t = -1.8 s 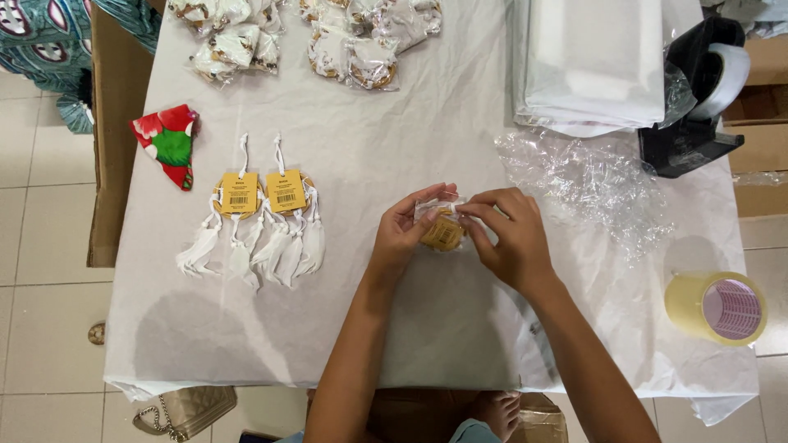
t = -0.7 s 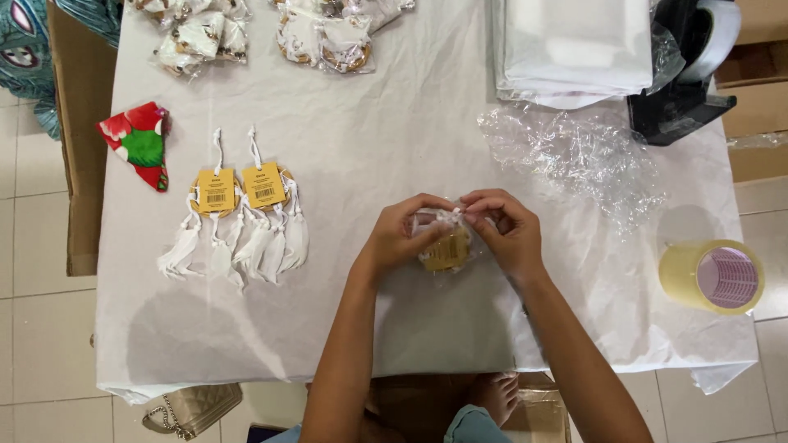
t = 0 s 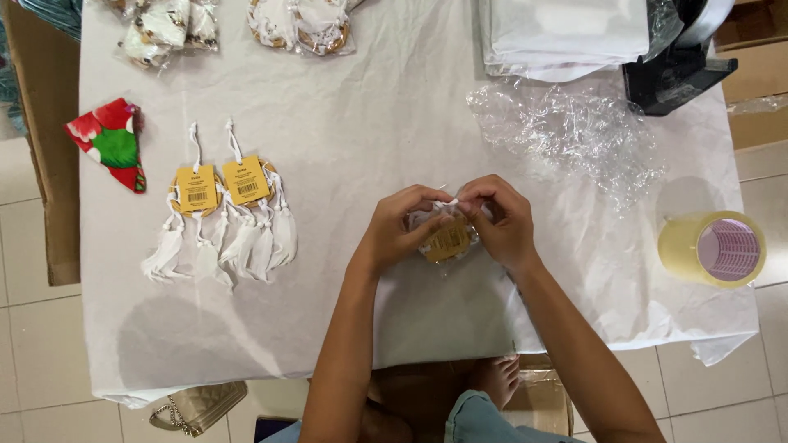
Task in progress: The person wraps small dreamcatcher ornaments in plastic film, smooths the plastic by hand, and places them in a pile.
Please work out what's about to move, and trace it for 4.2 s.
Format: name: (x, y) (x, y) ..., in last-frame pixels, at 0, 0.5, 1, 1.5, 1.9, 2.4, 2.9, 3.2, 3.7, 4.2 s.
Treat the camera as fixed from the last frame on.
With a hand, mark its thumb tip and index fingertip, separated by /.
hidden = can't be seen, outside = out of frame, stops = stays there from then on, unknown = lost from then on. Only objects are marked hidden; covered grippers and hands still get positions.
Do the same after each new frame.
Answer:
plastic-wrapped dreamcatcher with yellow tag: (446, 235) (445, 241) (447, 241) (446, 225) (446, 240) (473, 252) (475, 258) (473, 258) (464, 256) (447, 257)
left hand: (450, 219)/(450, 202) (448, 218)/(449, 211) (449, 221)/(452, 220) (444, 214)/(446, 190) (460, 241)/(459, 220) (463, 258)/(479, 263) (463, 261)/(476, 269) (462, 261)/(473, 266) (464, 254)/(463, 230) (460, 235)/(449, 201)
right hand: (456, 200)/(459, 199) (457, 202)/(460, 205) (459, 203)/(462, 204) (460, 204)/(461, 192) (467, 233)/(473, 231) (491, 252)/(490, 258) (490, 260)/(494, 277) (488, 254)/(495, 271) (478, 257)/(478, 250) (461, 250)/(467, 241)

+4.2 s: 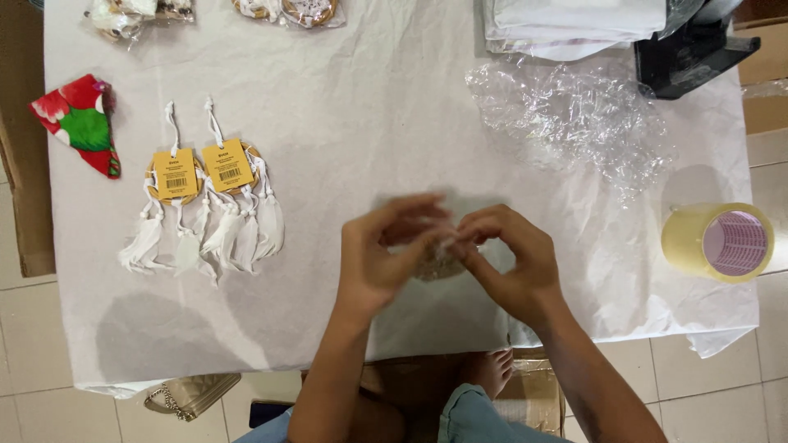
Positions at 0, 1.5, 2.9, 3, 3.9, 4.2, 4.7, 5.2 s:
plastic-wrapped dreamcatcher with yellow tag: (437, 253) (429, 220) (438, 225) stops
left hand: (451, 231)/(440, 194) (418, 190)/(432, 188) (437, 236)/(433, 179) (438, 234)/(436, 180) (434, 230)/(441, 187) (433, 237)/(447, 201) (431, 218)/(443, 189) (424, 211)/(437, 186)
right hand: (453, 245)/(459, 236) (444, 203)/(441, 198) (437, 222)/(436, 213) (436, 222)/(435, 213) (416, 236)/(419, 226) (410, 225)/(420, 228) (418, 206)/(422, 212) (421, 205)/(428, 193)

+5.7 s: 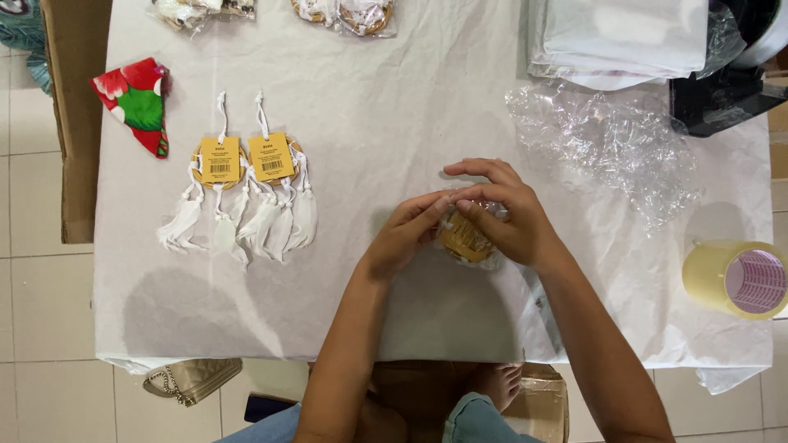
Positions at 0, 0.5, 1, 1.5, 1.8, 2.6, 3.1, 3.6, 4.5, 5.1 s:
plastic-wrapped dreamcatcher with yellow tag: (467, 233) (462, 217) (460, 216) (458, 215) (458, 215) (456, 218) (461, 224) (462, 228) (464, 228) (467, 219)
left hand: (448, 199)/(470, 190) (443, 189)/(469, 182) (449, 192)/(468, 182) (442, 181)/(463, 172) (445, 180)/(463, 171) (458, 191)/(461, 174) (467, 199)/(469, 184) (466, 202)/(468, 188) (471, 203)/(474, 188) (466, 193)/(466, 174)
right hand: (456, 202)/(450, 202) (467, 194)/(480, 196) (471, 194)/(480, 192) (474, 195)/(483, 189) (474, 193)/(492, 190) (481, 202)/(488, 180) (494, 189)/(499, 185) (506, 175)/(500, 179) (478, 206)/(483, 198) (503, 202)/(516, 192)

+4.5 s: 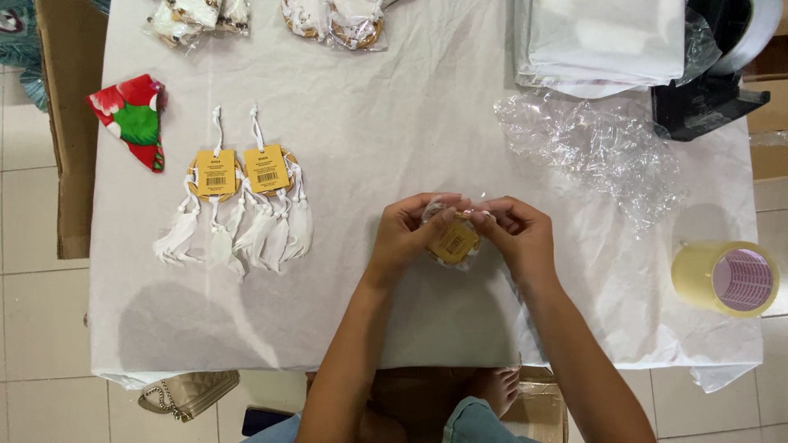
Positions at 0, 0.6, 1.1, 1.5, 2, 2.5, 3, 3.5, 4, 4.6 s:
left hand: (459, 212)/(462, 197) (454, 203)/(454, 184) (454, 204)/(454, 185) (457, 205)/(456, 185) (460, 204)/(459, 190) (461, 209)/(459, 197) (448, 215)/(452, 209) (434, 203)/(435, 208) (425, 200)/(426, 207) (422, 197)/(421, 211)
right hand: (466, 215)/(472, 206) (491, 210)/(504, 200) (476, 213)/(483, 200) (483, 204)/(487, 194) (479, 203)/(481, 194) (482, 208)/(488, 200) (487, 209)/(483, 206) (482, 207)/(474, 215) stops

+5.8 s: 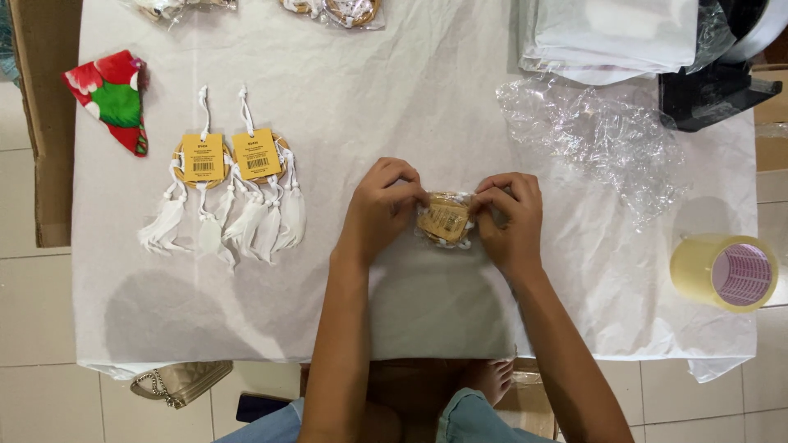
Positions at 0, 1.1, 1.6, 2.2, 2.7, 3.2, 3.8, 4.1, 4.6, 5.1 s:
plastic-wrapped dreamcatcher with yellow tag: (446, 219) (450, 219) (448, 216) (445, 216) (442, 214) (440, 212) (458, 195) (453, 193) (461, 185) (474, 177)
left hand: (417, 188)/(422, 206) (447, 204)/(413, 199) (443, 198)/(411, 198) (437, 184)/(416, 193) (430, 183)/(419, 189) (425, 180)/(419, 187) (433, 192)/(422, 198) (423, 181)/(410, 194) (422, 182)/(413, 191) (439, 193)/(423, 203)
right hand: (480, 198)/(477, 212) (488, 201)/(479, 218) (455, 204)/(469, 180) (452, 208)/(469, 198) (464, 208)/(471, 188) (463, 208)/(468, 193) (486, 194)/(492, 183) (483, 197)/(487, 185) (492, 194)/(498, 181) (504, 191)/(510, 180)

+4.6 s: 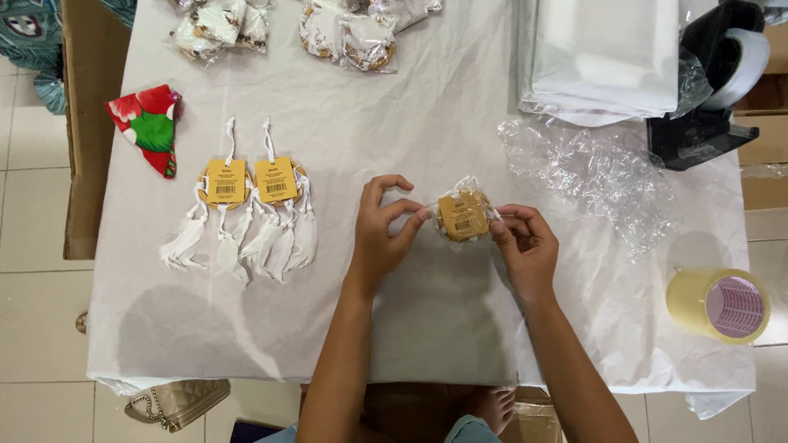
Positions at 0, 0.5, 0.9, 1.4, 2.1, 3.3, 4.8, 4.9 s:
plastic-wrapped dreamcatcher with yellow tag: (464, 213) (476, 206) (475, 202) (474, 202) (468, 208) (456, 225) (380, 42) (383, 39)
left hand: (428, 209)/(420, 217) (444, 219)/(429, 228) (454, 231)/(447, 230) (452, 219)/(445, 216) (447, 215)/(440, 223) (443, 223)/(441, 223) (387, 65)/(399, 46) (388, 89)/(397, 50)
right hand: (494, 222)/(499, 210) (504, 219)/(510, 209) (499, 220)/(508, 210) (490, 224)/(498, 210) (479, 229)/(487, 211) (491, 228)/(490, 214) (486, 233)/(479, 220) (482, 234)/(474, 220)

